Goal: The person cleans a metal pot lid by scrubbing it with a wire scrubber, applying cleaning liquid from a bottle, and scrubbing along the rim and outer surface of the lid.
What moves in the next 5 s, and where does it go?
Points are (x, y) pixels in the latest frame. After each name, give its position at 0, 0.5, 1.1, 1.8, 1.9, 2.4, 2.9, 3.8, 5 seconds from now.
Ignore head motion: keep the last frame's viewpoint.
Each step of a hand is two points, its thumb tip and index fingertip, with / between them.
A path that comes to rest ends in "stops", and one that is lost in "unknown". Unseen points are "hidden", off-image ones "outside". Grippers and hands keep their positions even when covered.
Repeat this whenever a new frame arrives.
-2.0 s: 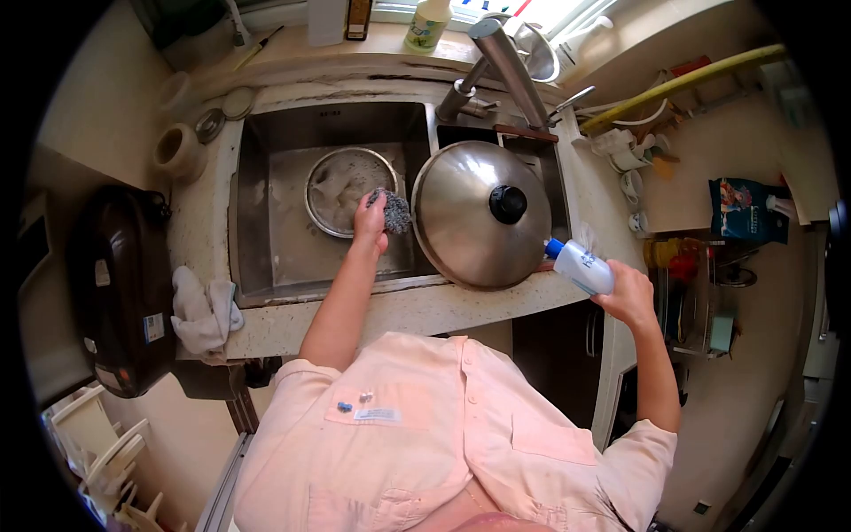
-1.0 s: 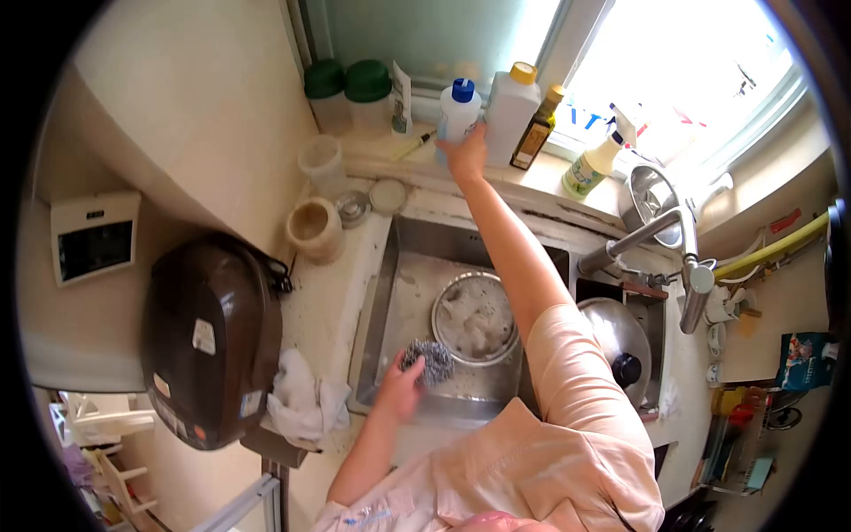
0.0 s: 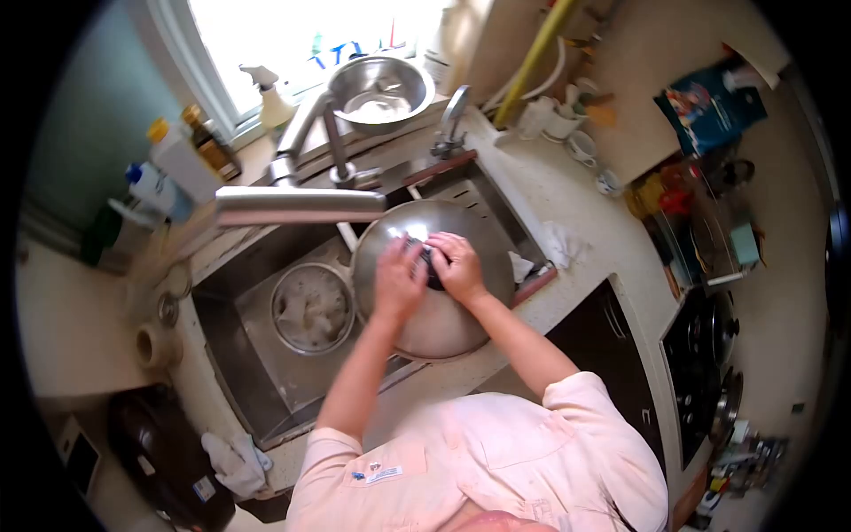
steel wire scrubber: (407, 249) (387, 231) (358, 253) (356, 293) (353, 286) (280, 205) (352, 303) (355, 245) (337, 300)
metal pot lid with black knob: (432, 279) (435, 278) (429, 278) (430, 280) (431, 278) (428, 281) (429, 280) (427, 281) (422, 295)
left hand: (423, 265)/(418, 245) (389, 234)/(386, 222) (362, 256)/(354, 242) (361, 297)/(351, 285) (357, 291)/(345, 277) (288, 204)/(270, 201) (357, 306)/(351, 293) (357, 246)/(351, 242) (345, 304)/(336, 295)
right hand: (434, 251)/(429, 244) (431, 259)/(434, 249) (423, 270)/(427, 253) (424, 271)/(425, 257) (425, 270)/(426, 255) (423, 270)/(421, 257) (424, 267)/(421, 257) (424, 270)/(418, 263) (415, 284)/(412, 278)

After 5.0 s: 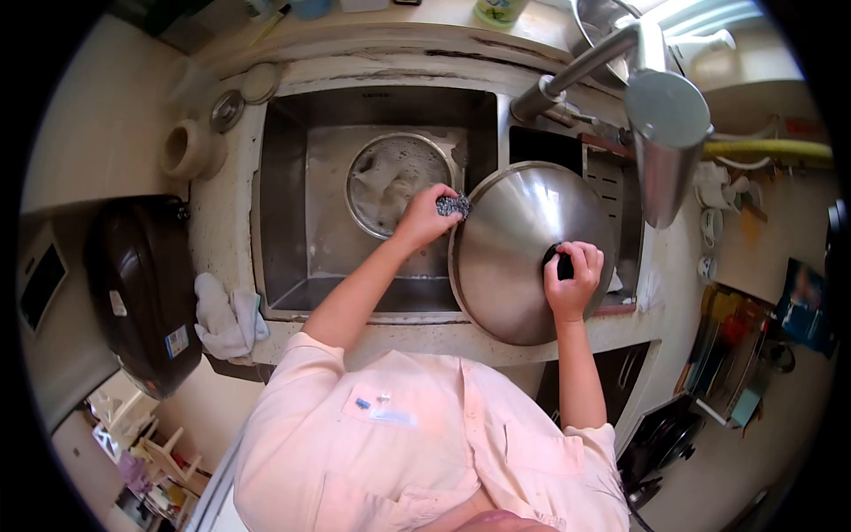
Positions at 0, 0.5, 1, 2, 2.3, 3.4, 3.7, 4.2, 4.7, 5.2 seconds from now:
steel wire scrubber: (452, 206) (458, 198) (478, 171) (471, 173) (470, 175) (459, 190) (463, 185) (478, 173) (471, 176) (464, 185)
left hand: (459, 217)/(453, 200) (462, 210)/(454, 194) (483, 185)/(476, 170) (479, 187)/(471, 176) (479, 186)/(470, 174) (470, 195)/(461, 185) (474, 193)/(467, 185) (489, 179)/(479, 174) (479, 189)/(466, 177) (476, 196)/(466, 182)

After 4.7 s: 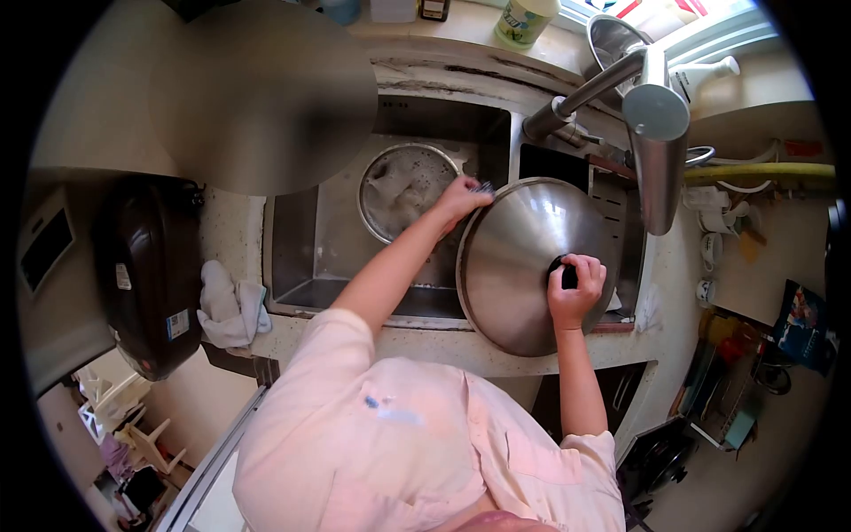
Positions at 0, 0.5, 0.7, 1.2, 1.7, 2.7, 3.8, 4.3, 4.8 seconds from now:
steel wire scrubber: (481, 189) (475, 197) (487, 185) (457, 228) (457, 225) (460, 211) (457, 231) (467, 209) (452, 198)
left hand: (489, 201)/(477, 189) (486, 208)/(477, 195) (492, 199)/(481, 188) (466, 237)/(454, 227) (468, 236)/(453, 224) (475, 214)/(469, 200) (470, 238)/(460, 228) (476, 215)/(459, 200) (468, 198)/(449, 190)

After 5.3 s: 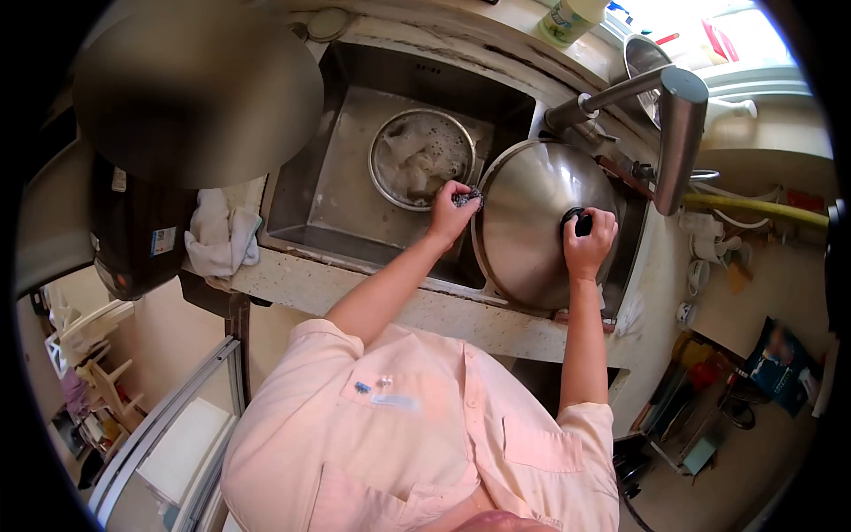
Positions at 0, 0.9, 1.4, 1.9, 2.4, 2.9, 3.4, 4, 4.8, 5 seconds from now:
steel wire scrubber: (467, 198) (494, 153) (502, 137) (579, 298) (607, 291) (617, 252) (588, 279) (602, 272) (592, 273) (618, 242)
metal pot lid with black knob: (547, 226) (547, 219) (553, 223) (597, 264) (581, 258) (595, 255) (599, 251) (597, 248) stops
left hand: (478, 201)/(469, 193) (500, 163)/(491, 154) (513, 141)/(499, 129) (599, 266)/(597, 253) (596, 243)/(598, 225) (605, 241)/(605, 226) stops
right hand: (575, 217)/(585, 213) (578, 217)/(587, 212) (579, 215)/(589, 212) (595, 296)/(605, 284) (602, 291)/(612, 290) (612, 252)/(623, 246) (578, 294)/(586, 285) (596, 274)/(604, 269) (586, 276)/(596, 268) (611, 245)/(617, 242)

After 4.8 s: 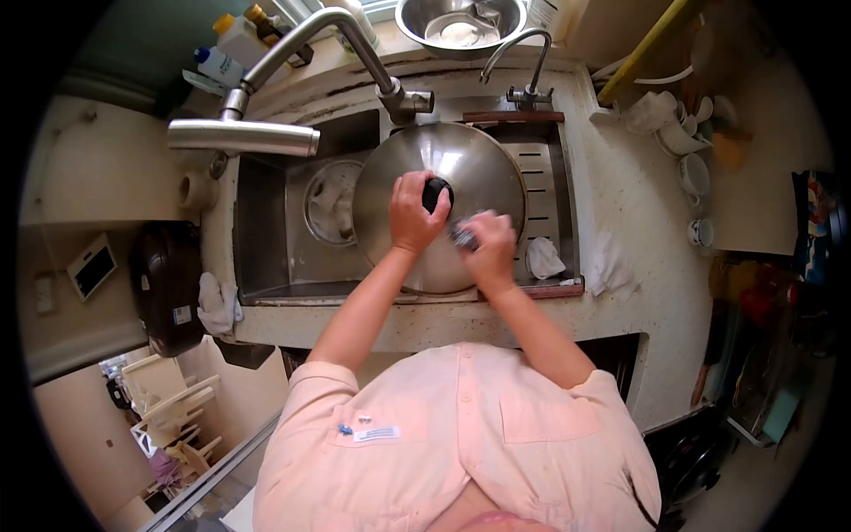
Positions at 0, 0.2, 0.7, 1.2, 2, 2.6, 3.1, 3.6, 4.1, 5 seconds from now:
steel wire scrubber: (467, 235) (493, 188) (465, 228) (470, 231) (426, 275) (439, 270) (529, 211) (535, 198) (516, 154) (528, 212)
metal pot lid with black knob: (439, 207) (434, 210) (437, 210) (437, 211) (432, 211) (434, 210) (454, 206) (461, 197) (459, 190) (446, 198)
right hand: (464, 241)/(465, 229) (486, 195)/(490, 188) (463, 231)/(461, 219) (472, 234)/(466, 220) (434, 290)/(425, 286) (441, 290)/(432, 284) (522, 210)/(528, 202) (527, 193)/(531, 184) (509, 156)/(505, 153) (523, 212)/(523, 199)

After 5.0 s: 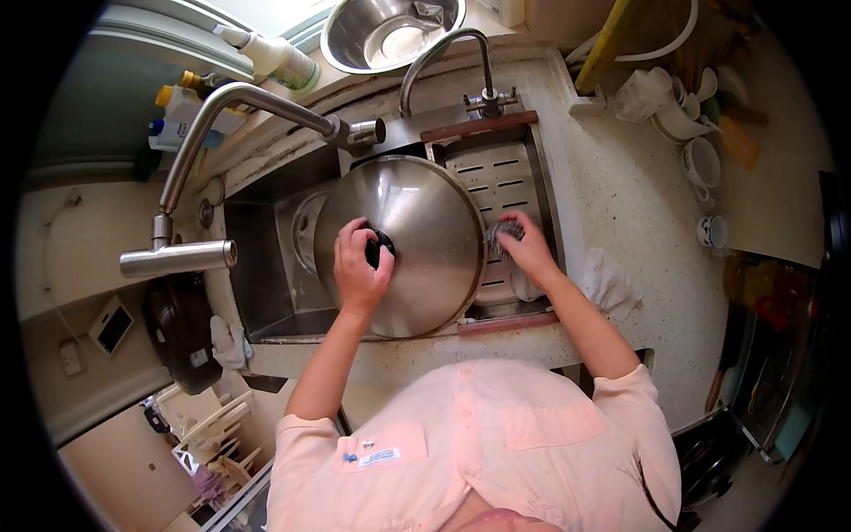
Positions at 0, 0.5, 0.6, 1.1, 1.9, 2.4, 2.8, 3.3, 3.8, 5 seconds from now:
steel wire scrubber: (504, 235) (498, 216) (497, 211) (489, 204) (465, 171) (469, 170) (465, 175) (478, 199) (467, 182) (502, 247)
right hand: (498, 236)/(498, 221) (483, 210)/(484, 206) (482, 211)/(482, 207) (481, 203)/(480, 196) (461, 176)/(459, 172) (455, 168)/(459, 163) (462, 184)/(460, 180) (470, 193)/(468, 191) (467, 185)/(466, 185) (494, 242)/(495, 234)

